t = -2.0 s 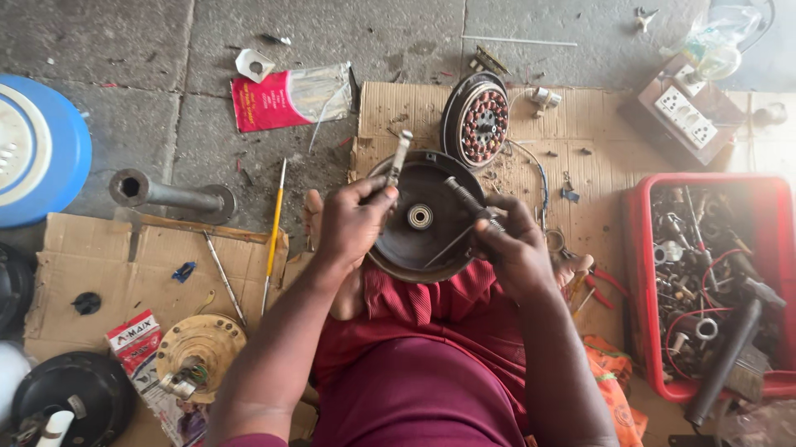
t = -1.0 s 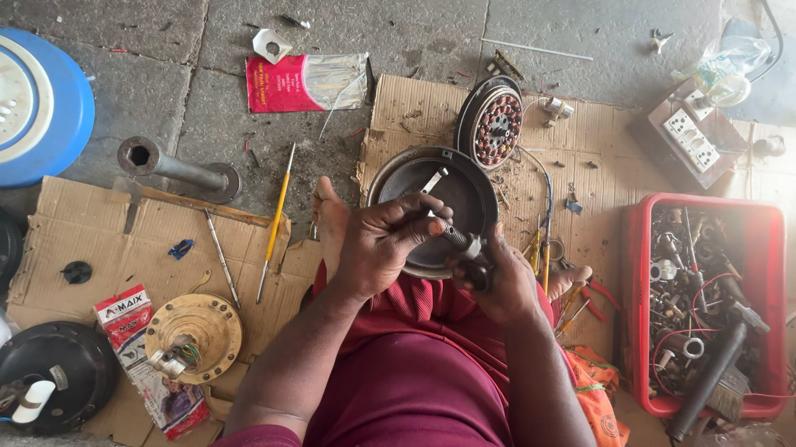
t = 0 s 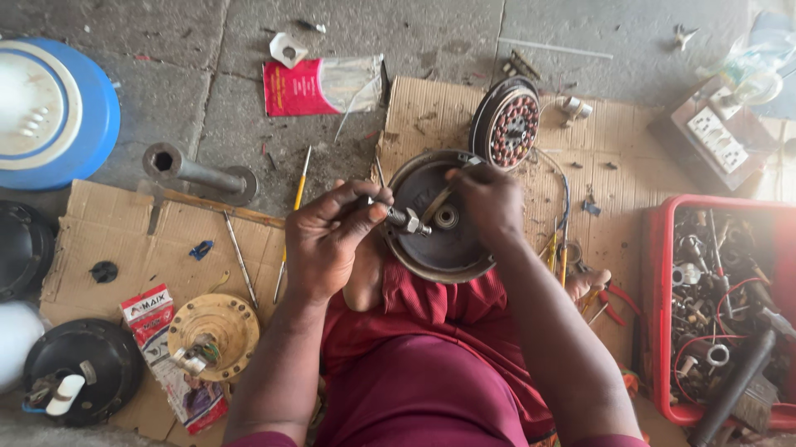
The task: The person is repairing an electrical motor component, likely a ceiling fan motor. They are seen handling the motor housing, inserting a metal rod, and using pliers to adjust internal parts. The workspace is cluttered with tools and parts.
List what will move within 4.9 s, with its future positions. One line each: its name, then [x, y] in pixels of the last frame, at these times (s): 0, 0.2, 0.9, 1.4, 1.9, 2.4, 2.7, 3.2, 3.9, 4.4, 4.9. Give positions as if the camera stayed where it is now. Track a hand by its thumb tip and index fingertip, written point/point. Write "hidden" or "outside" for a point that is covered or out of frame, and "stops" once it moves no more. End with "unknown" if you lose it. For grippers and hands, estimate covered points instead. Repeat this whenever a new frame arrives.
threaded puller bolt with nut and side handle: [396, 216] [406, 212] [395, 212] [395, 216] [394, 204] [422, 201] [419, 193] [428, 176] [438, 188] [450, 202] [451, 198]
flat metal strip with looped end: [438, 201] [494, 215] [461, 216] [484, 196] [465, 209] [476, 223] [479, 224] [494, 253] [571, 263] [504, 165] [501, 165]
short metal sleeve ring: hidden hidden [465, 243] [465, 221] [441, 204] [453, 210] [459, 211] [460, 206] [454, 208] [456, 217] [461, 214]
left hand: [379, 209]/[375, 189] [387, 205]/[385, 184] [375, 201]/[372, 180] [377, 203]/[374, 184] [368, 192]/[362, 174] [396, 190]/[391, 176] [433, 208]/[410, 170] [460, 213]/[422, 155] [450, 209]/[437, 163] [443, 207]/[444, 159] [455, 217]/[439, 141]
right hand: [453, 175]/[458, 175] [510, 166]/[519, 163] [470, 174]/[463, 163] [453, 243]/[473, 208] [437, 226]/[446, 189] [453, 234]/[456, 192] [462, 227]/[459, 195] [478, 202]/[458, 212] [581, 206]/[539, 200] [454, 180]/[454, 164] [462, 183]/[451, 165]

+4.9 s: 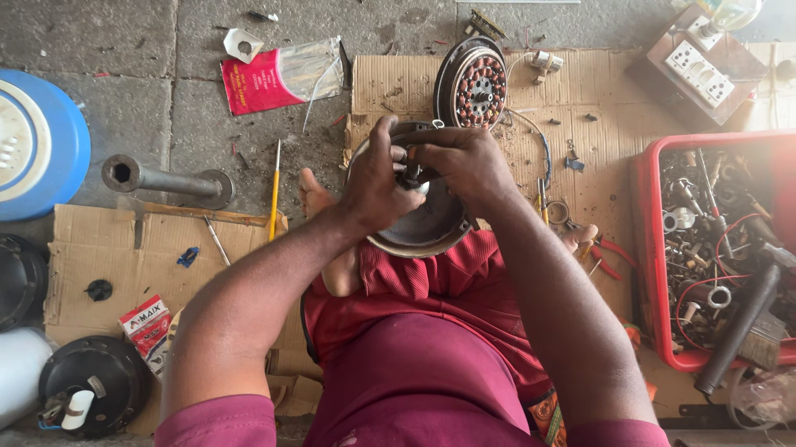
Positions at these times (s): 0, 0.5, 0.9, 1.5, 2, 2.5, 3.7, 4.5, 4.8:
threaded puller bolt with nut and side handle: [412, 171] [423, 157] [414, 190] [421, 176] [419, 168] stops
flat metal strip with looped end: [438, 128] [479, 191] [445, 169] [476, 226] [476, 199] [452, 116] [448, 122] [436, 140] [431, 148]
left hand: [422, 191]/[393, 114] [427, 188]/[414, 124] [421, 193]/[405, 133] [430, 179]/[429, 155] [427, 177]/[428, 158] [433, 174]/[427, 152] [431, 175]/[425, 159] [431, 174]/[426, 152] [430, 176]/[423, 152]
right hand: [417, 154]/[407, 138] [445, 151]/[425, 127] [430, 191]/[427, 175] [430, 165]/[436, 161] [443, 156]/[446, 148] [454, 112]/[484, 44] [475, 105]/[489, 73] [441, 133]/[452, 115] [431, 153]/[432, 133]

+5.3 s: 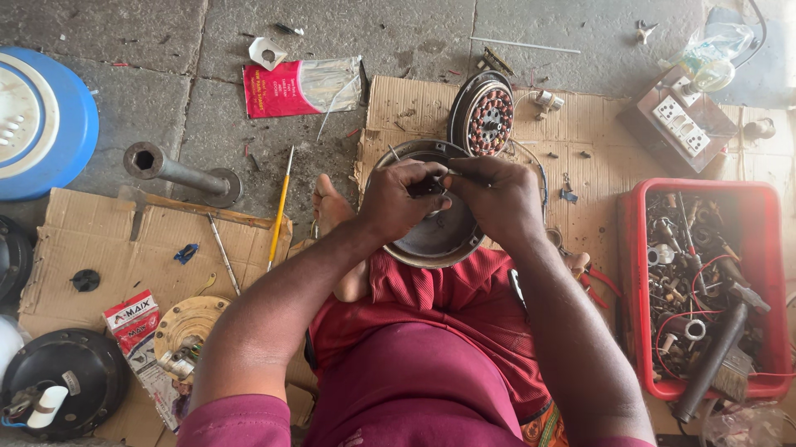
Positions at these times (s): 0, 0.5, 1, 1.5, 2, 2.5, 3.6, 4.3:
threaded puller bolt with nut and side handle: [435, 186] [429, 188] [433, 194] [432, 196] [431, 195] [433, 186] [432, 174] [379, 159]
flat metal strip with looped end: [449, 178] [439, 178] [447, 183] [443, 185] [442, 186] [429, 178] [419, 167] [352, 146]
red-handled combination pliers: [519, 292] [519, 292] [539, 315] [553, 265] [516, 233] [488, 327] stops
long steel nail: hidden hidden hidden hidden hidden [496, 180] [496, 180] [507, 165]
left hand: [445, 204]/[444, 173] [441, 191]/[443, 177] [448, 195]/[450, 181] [444, 193]/[448, 182] [440, 198]/[447, 186] [432, 187]/[437, 168] [413, 174]/[426, 160] [355, 152]/[358, 141]
right hand: [450, 183]/[456, 165] [517, 229]/[525, 199] [529, 344]/[552, 311] [544, 292]/[549, 245] [508, 266]/[516, 215] [518, 246]/[511, 243] [465, 202]/[476, 206] [488, 178]/[490, 179]

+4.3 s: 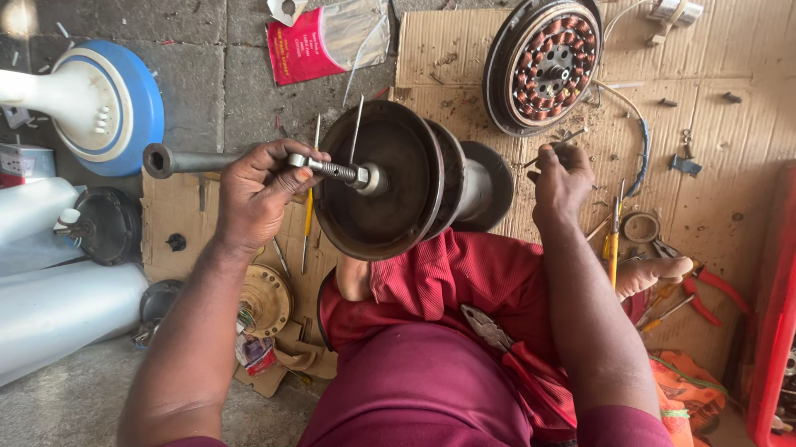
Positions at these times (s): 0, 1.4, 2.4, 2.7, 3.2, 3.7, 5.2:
round dark motor housing: [376, 181] [376, 181] [376, 181] [376, 181] [376, 181] [376, 181] [401, 249]
threaded puller bolt with nut and side handle: [341, 171] [342, 185] [400, 228] [404, 228] [394, 226] [394, 228] [416, 224]
flat metal strip with looped end: [302, 161] [312, 177] [389, 210] [393, 209] [392, 204] [395, 208] [438, 204]
long steel nail: [556, 147] [375, 212] [435, 255] [435, 254] [400, 256] [397, 252] [362, 256]
left hand: [307, 169]/[310, 153] [319, 188]/[320, 171] [389, 218]/[392, 197] [394, 221]/[398, 200] [394, 219]/[397, 196] [395, 223]/[398, 200] [384, 198]/[384, 162]
right hand: [546, 148]/[551, 149] [363, 196]/[370, 189] [445, 214]/[454, 206] [451, 211]/[462, 206] [477, 220]/[488, 195] [460, 218]/[465, 205] [388, 225]/[376, 212]

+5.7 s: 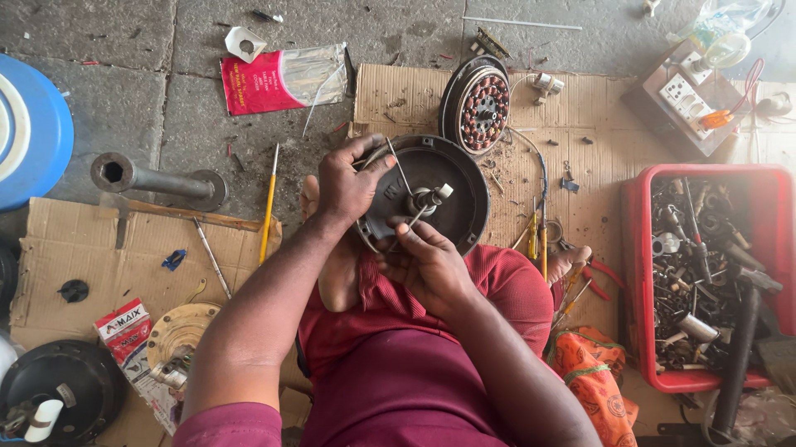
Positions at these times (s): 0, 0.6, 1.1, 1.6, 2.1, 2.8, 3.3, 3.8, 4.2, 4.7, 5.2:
round dark motor housing: [420, 202] [422, 204] [424, 203] [426, 205] [428, 206] [427, 204] [427, 205] [431, 207] [431, 203] [441, 200] [437, 200]
threaded puller bolt with nut and side handle: [425, 200] [426, 202] [426, 201] [430, 202] [431, 201] [432, 200] [433, 204] [433, 205] [435, 201] [447, 197] [446, 195]
flat metal strip with looped end: [444, 191] [444, 196] [441, 199] [449, 200] [450, 199] [451, 197] [454, 206] [456, 202] [458, 199] [467, 190] [466, 188]
long steel nail: [414, 220] [414, 237] [443, 230] [454, 176] [456, 193] [461, 218] [442, 178] [431, 201] [421, 222] [448, 223] [452, 226]
left hand: [392, 158]/[383, 140] [396, 160]/[398, 155] [393, 161]/[395, 148] [396, 164]/[398, 152] [383, 162]/[390, 150] [388, 156]/[391, 146] [390, 161]/[390, 147] [382, 164]/[378, 149] [388, 165]/[382, 157] [387, 184]/[382, 177] [433, 229]/[422, 117]
right hand: [406, 228]/[392, 221] [466, 241]/[457, 232] [451, 254]/[443, 246] [470, 156]/[467, 151] [381, 194]/[368, 178] [487, 243]/[479, 226] [442, 155]/[446, 131] [377, 181]/[375, 174] [396, 265]/[394, 253] [438, 271]/[439, 263] [456, 262]/[459, 240]

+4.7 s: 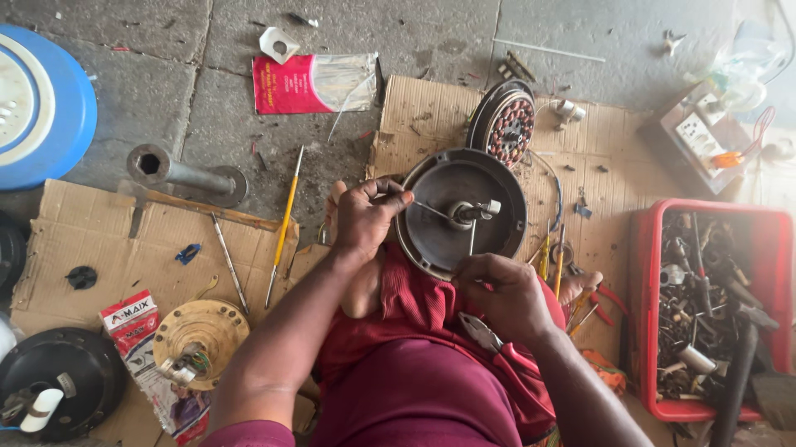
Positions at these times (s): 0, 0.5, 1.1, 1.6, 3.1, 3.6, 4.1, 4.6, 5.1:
threaded puller bolt with nut and side handle: [471, 212] [470, 211] [461, 204] [469, 209] [460, 202] [455, 211] [465, 219] [474, 227] [478, 206]
flat metal strip with looped end: [493, 207] [490, 205] [476, 196] [479, 199] [468, 196] [472, 204] [475, 212] [478, 220] [480, 203]
long steel nail: [473, 238] [474, 241] [484, 224] [485, 211] [496, 197] [500, 195] [496, 190] [481, 198] [458, 196]
left hand: [411, 195]/[406, 188] [455, 243]/[453, 133] [457, 237]/[427, 140] [446, 223]/[409, 163] [435, 219]/[399, 184] [444, 237]/[409, 175] [428, 245]/[440, 161] [436, 244]/[443, 163] [460, 226]/[419, 191]
right hand: [459, 286]/[461, 278] [476, 277]/[479, 255] [506, 242]/[510, 234] [512, 219]/[492, 204] [495, 162]/[485, 172] [459, 185]/[470, 188] [456, 216]/[469, 195] [500, 204]/[470, 186] [522, 213]/[497, 190]

